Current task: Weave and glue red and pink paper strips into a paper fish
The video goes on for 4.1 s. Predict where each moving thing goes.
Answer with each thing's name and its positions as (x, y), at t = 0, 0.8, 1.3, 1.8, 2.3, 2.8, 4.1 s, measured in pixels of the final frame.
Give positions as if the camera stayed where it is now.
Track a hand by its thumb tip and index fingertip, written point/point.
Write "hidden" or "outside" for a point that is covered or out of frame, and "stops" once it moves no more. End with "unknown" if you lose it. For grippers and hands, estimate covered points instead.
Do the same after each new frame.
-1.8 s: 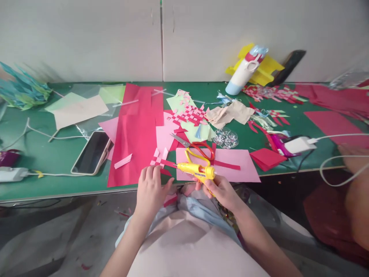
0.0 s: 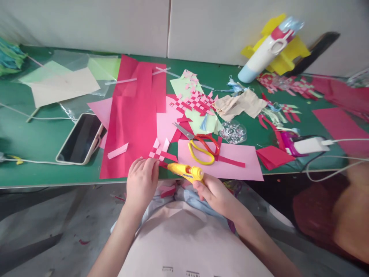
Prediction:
yellow hot glue gun: (187, 172) (190, 173) (202, 172) (212, 167) (213, 171) (211, 172) (258, 161)
left hand: (157, 164)/(158, 164) (157, 165)/(159, 164) (159, 166)/(161, 165) (169, 174)/(166, 165) (168, 177)/(167, 166) (170, 180)/(168, 167) (148, 176)/(160, 164)
right hand: (193, 179)/(198, 191) (195, 179)/(200, 191) (208, 179)/(201, 186) (219, 176)/(208, 180) (220, 181)/(209, 185) (218, 181)/(207, 185) (265, 171)/(244, 173)

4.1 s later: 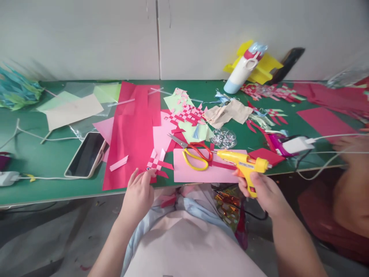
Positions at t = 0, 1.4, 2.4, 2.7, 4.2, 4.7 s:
yellow hot glue gun: (244, 163) (209, 168) (185, 168) (185, 168) (189, 168) (202, 163)
left hand: (146, 184)/(158, 173) (169, 167)/(167, 168) (161, 167)/(163, 168) (161, 168)/(163, 168) (165, 169)/(166, 169) (169, 175)/(170, 167)
right hand: (250, 172)/(235, 176) (215, 175)/(218, 187) (191, 172)/(197, 183) (190, 171)/(195, 182) (193, 172)/(197, 182) (209, 169)/(203, 176)

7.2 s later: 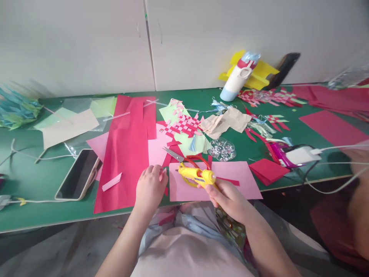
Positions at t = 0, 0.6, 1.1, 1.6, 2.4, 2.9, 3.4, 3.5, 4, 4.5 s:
yellow hot glue gun: (198, 176) (181, 182) (180, 181) (179, 182) (177, 185) (188, 174) (202, 169) (201, 169) (202, 170) (207, 171)
red and pink woven paper fish: (164, 177) (158, 182) (157, 182) (158, 182) (158, 183) (158, 182) (152, 179) stops
left hand: (163, 172)/(162, 172) (159, 180)/(159, 178) (158, 180)/(158, 177) (158, 180)/(158, 176) (158, 181)/(157, 176) (162, 180)/(157, 174) (163, 189)/(166, 181) (164, 189)/(166, 181) (165, 187)/(167, 175) (168, 185)/(168, 176)
right hand: (205, 184)/(203, 192) (186, 187)/(194, 199) (184, 186)/(193, 198) (183, 187)/(189, 197) (182, 189)/(185, 196) (192, 180)/(194, 192) (207, 175)/(201, 183) (207, 176)/(201, 185) (207, 177)/(203, 189) (213, 179)/(204, 186)

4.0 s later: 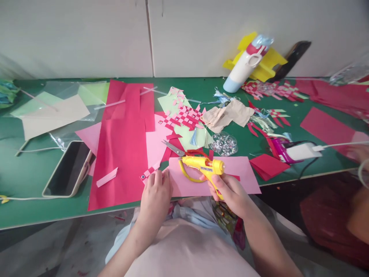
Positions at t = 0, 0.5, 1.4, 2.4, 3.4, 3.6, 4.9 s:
yellow hot glue gun: (205, 166) (211, 168) (206, 171) (192, 184) (189, 174) (189, 174) (164, 181)
red and pink woven paper fish: (150, 173) (151, 173) (150, 173) (141, 186) (147, 187) stops
left hand: (165, 182)/(167, 170) (168, 180)/(167, 171) (164, 182)/(166, 173) (146, 204)/(151, 196) (144, 173)/(146, 175) (146, 173)/(144, 177) (142, 178)/(143, 172)
right hand: (212, 174)/(205, 185) (218, 176)/(206, 182) (215, 181)/(203, 185) (200, 196)/(192, 199) (195, 183)/(187, 188) (195, 183)/(187, 187) (166, 187)/(176, 201)

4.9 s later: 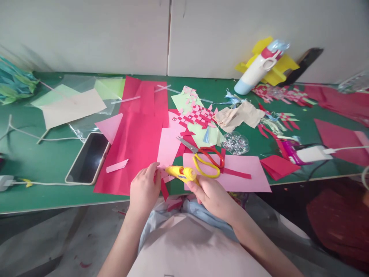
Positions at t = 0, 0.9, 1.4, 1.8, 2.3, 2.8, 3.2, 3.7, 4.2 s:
yellow hot glue gun: (182, 173) (179, 174) (183, 172) (187, 171) (193, 168) (201, 164) stops
left hand: (158, 171)/(159, 165) (158, 172)/(158, 165) (158, 171)/(158, 165) (158, 171)/(158, 165) (158, 175)/(160, 167) (160, 178)/(165, 171) (159, 180)/(164, 171) (160, 177)/(167, 169) (162, 176)/(168, 167)
right hand: (186, 179)/(193, 192) (184, 180)/(194, 193) (188, 179)/(195, 193) (192, 178)/(196, 193) (198, 175)/(195, 185) (207, 172)/(198, 178) (206, 172)/(195, 178) (206, 173)/(197, 179) (208, 174)/(199, 182)

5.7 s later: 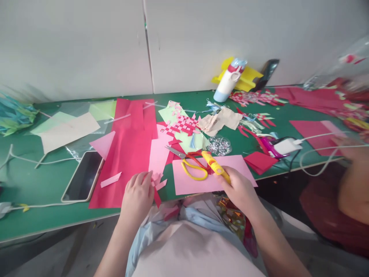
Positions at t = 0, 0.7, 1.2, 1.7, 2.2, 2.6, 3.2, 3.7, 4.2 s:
yellow hot glue gun: (215, 167) (232, 167) stops
red and pink woven paper fish: (156, 183) (152, 187) (160, 196) (163, 214) (150, 215) (153, 214) (146, 205) (147, 203) (154, 212)
left hand: (150, 183)/(153, 173) (154, 182)/(153, 168) (167, 187)/(162, 170) (170, 204)/(165, 183) (155, 206)/(150, 185) (157, 206)/(150, 184) (149, 198)/(143, 179) (149, 197)/(143, 179) (154, 204)/(149, 186)
right hand: (215, 172)/(216, 170) (231, 176)/(241, 173) (218, 173)/(216, 168) (175, 195)/(174, 196) (192, 198)/(190, 193) (172, 238)/(173, 235) (161, 231)/(163, 228) (166, 221)/(168, 221) (172, 199)/(171, 196)

